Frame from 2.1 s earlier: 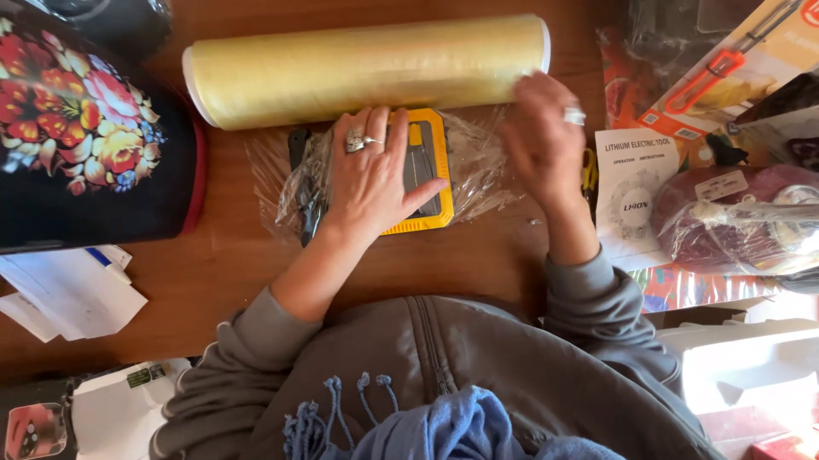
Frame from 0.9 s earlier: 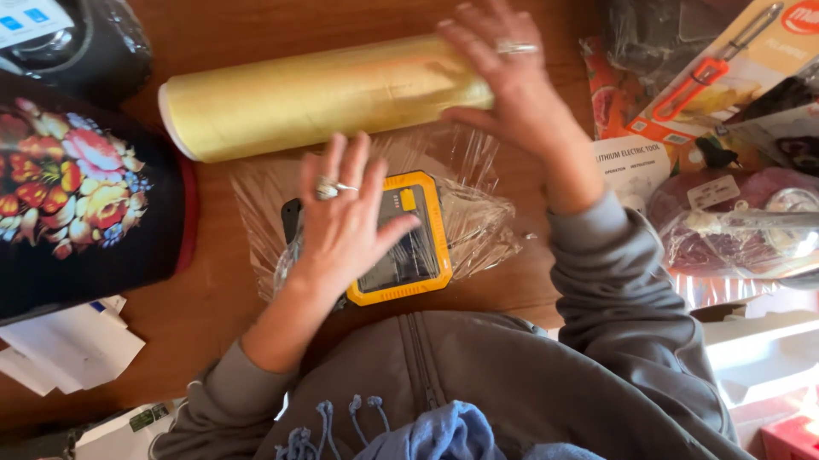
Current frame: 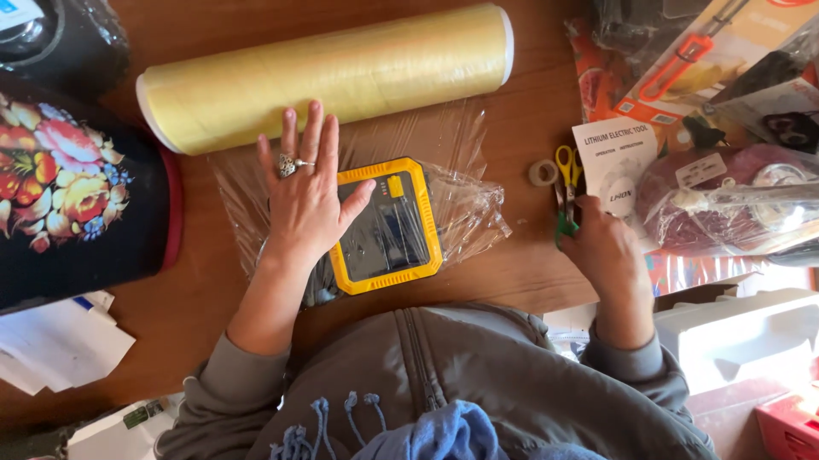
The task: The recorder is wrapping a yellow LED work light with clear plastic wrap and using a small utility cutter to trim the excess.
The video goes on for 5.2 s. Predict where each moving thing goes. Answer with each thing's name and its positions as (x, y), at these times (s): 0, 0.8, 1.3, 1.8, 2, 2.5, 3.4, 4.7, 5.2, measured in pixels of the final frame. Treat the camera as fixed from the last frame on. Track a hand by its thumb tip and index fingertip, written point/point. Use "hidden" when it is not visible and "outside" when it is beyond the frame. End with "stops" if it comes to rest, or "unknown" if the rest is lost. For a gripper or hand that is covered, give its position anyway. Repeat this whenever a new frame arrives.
green-handled scissors: (563, 217) (612, 225) (538, 162) (523, 131) (519, 127) (505, 123) (465, 127) (413, 120) (386, 122)
left hand: (373, 184)/(327, 117) (372, 179)/(327, 117) (373, 178)/(325, 106) (369, 169)/(322, 96) (380, 174)/(324, 96) (382, 177)/(326, 97) (385, 184)/(322, 95) (317, 201)/(287, 180) (301, 202)/(280, 214)
right hand: (566, 236)/(583, 205) (621, 248)/(631, 230) (552, 181)/(563, 156) (544, 139)/(530, 130) (538, 136)/(523, 128) (522, 127)/(506, 125) (485, 138)/(470, 130) (437, 126)/(426, 120) (411, 125)/(399, 115)

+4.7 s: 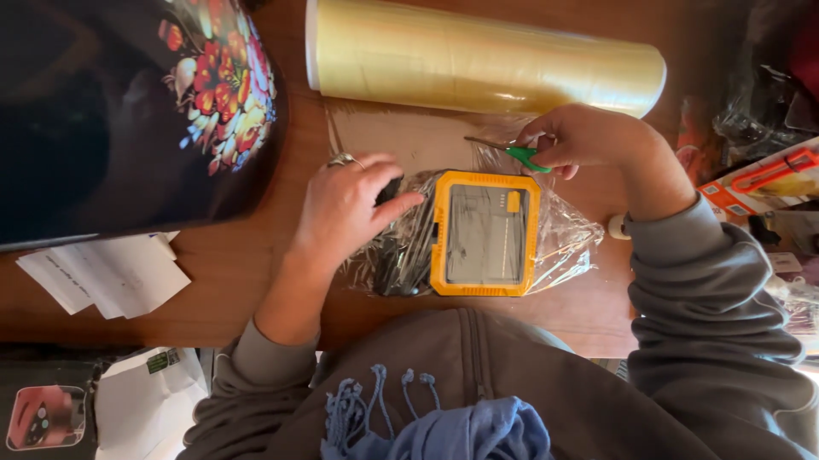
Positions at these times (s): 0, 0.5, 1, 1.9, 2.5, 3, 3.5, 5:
green-handled scissors: (512, 151) (484, 143) (432, 132) (365, 122) (619, 203) (646, 204) stops
left hand: (420, 199)/(394, 169) (405, 196)/(376, 200) (404, 200)/(379, 204) (406, 195)/(384, 201) (408, 170)/(398, 153) (429, 170)/(431, 148) (431, 172)/(440, 142) (451, 229)/(432, 165)
right hand: (532, 164)/(518, 153) (508, 154)/(493, 140) (458, 145)/(441, 131) (399, 144)/(383, 127) (616, 217)/(631, 201) (531, 178)/(543, 151) (529, 184)/(522, 175) (531, 216)/(538, 136)

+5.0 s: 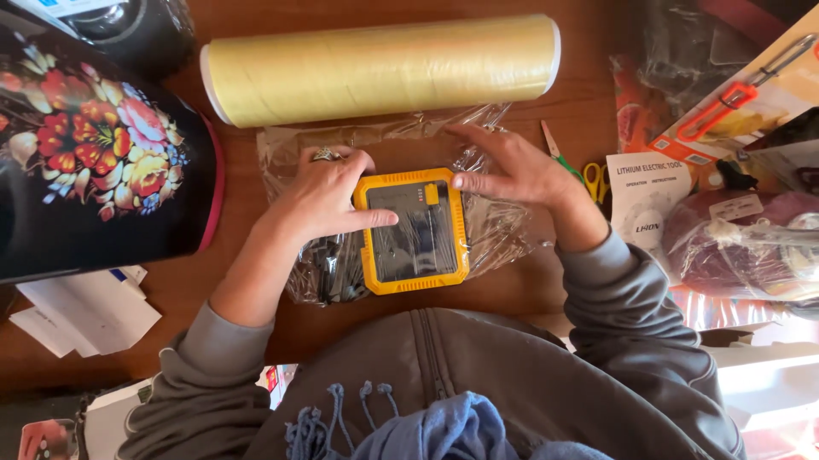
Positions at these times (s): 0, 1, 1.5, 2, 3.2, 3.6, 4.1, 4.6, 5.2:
yellow and black LED work light in clear wrap: (411, 231) (413, 222) (418, 213) (422, 249) (428, 243) (439, 244) (435, 250) (435, 245) (439, 232)
left hand: (391, 228)/(364, 172) (398, 205)/(383, 157) (408, 224)/(393, 159) (408, 271)/(411, 233) (462, 277)/(431, 168) (456, 235)/(433, 159) (435, 219)/(418, 156) (442, 269)/(386, 158) (453, 271)/(443, 183)
right hand: (455, 199)/(451, 123) (429, 258)/(394, 236) (433, 247)/(406, 233) (508, 247)/(515, 255) (529, 294)/(583, 254) (358, 328)/(357, 196) (396, 311)/(427, 186) (443, 269)/(481, 192) (474, 271)/(539, 182)

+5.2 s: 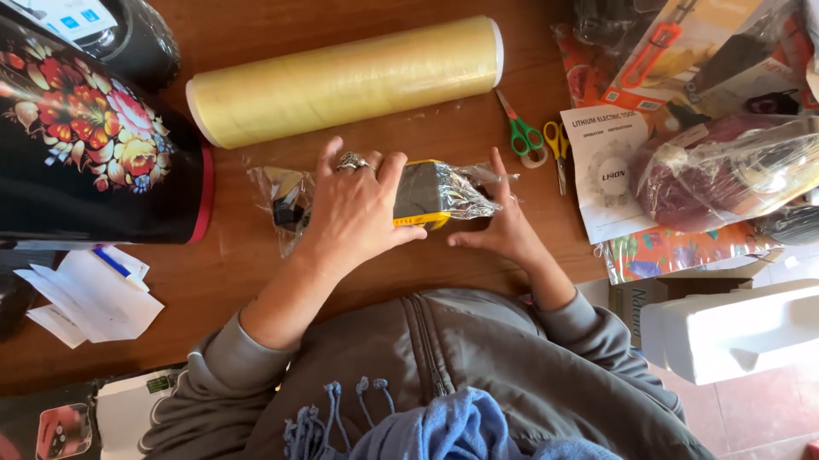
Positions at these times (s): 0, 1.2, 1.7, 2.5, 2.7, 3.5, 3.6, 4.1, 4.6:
yellow and black LED work light in clear wrap: (397, 195) (401, 216) (397, 209) (384, 215) (382, 221) (405, 220) (407, 216) (399, 222) (392, 224)
left hand: (420, 237)/(396, 152) (360, 271)/(316, 163) (382, 249)/(313, 142) (399, 245)/(325, 125) (391, 254)/(329, 135) (394, 215)/(401, 209) (392, 215)/(396, 207) (375, 215)/(370, 212) (387, 208)/(353, 194)
right hand: (449, 245)/(495, 151) (457, 266)/(473, 177) (438, 251)/(447, 185) (405, 240)/(401, 208) (398, 222)/(365, 210) (445, 246)/(460, 93) (434, 245)/(452, 111) (434, 200)/(428, 174) (463, 186)/(443, 179)

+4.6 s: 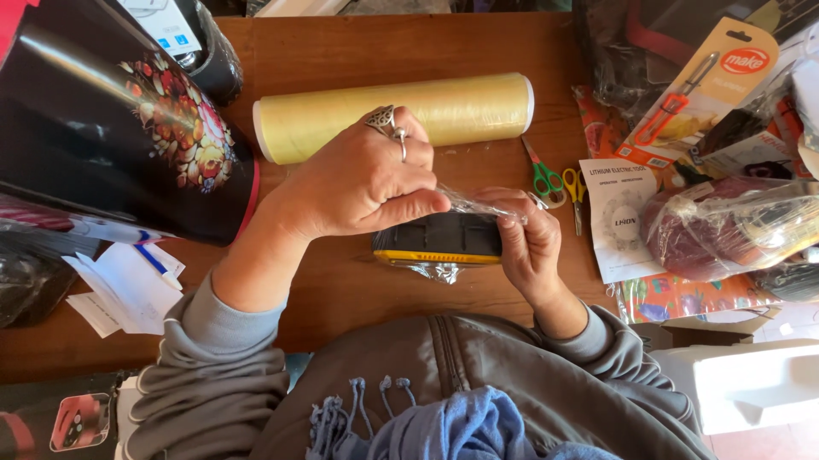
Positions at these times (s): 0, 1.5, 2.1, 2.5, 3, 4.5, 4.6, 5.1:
left hand: (447, 216)/(413, 203) (411, 206)/(415, 203) (411, 209)/(414, 201) (410, 203)/(414, 197) (415, 205)/(422, 203) (413, 222)/(415, 192) (412, 222)/(414, 191) (415, 223)/(413, 184)
right hand: (502, 210)/(483, 203) (498, 205)/(485, 198) (472, 220)/(475, 215) (478, 211)/(479, 212) (486, 213)/(491, 220) (503, 212)/(504, 206) (509, 211)/(522, 205) (482, 237)/(493, 205)

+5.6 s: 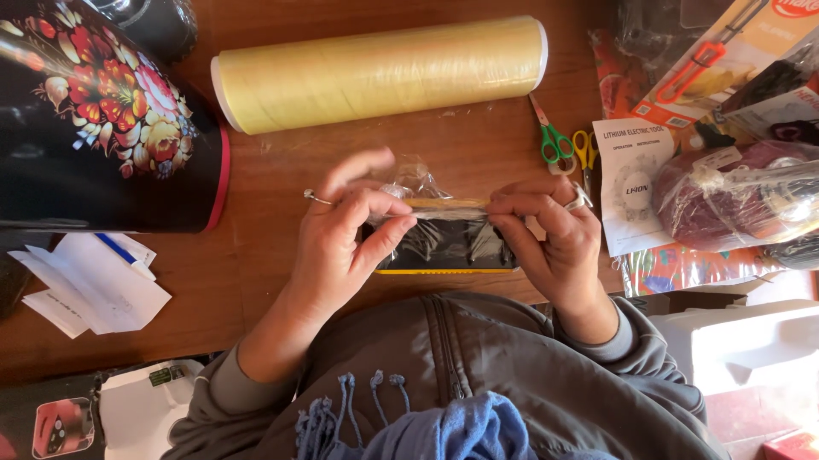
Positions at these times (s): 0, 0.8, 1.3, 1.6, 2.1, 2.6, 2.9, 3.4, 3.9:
left hand: (411, 220)/(398, 209) (400, 202)/(398, 199) (394, 196)/(418, 199) (419, 223)/(422, 191) (468, 266)/(453, 206) (467, 265)/(424, 198) (460, 267)/(412, 187) (452, 270)/(396, 183) (450, 269)/(399, 191)
right hand: (493, 212)/(500, 206) (499, 202)/(510, 213) (499, 194)/(512, 169) (504, 196)/(506, 170) (457, 275)/(468, 208) (459, 288)/(467, 209) (477, 241)/(475, 191) (484, 252)/(499, 176) (478, 289)/(532, 176)

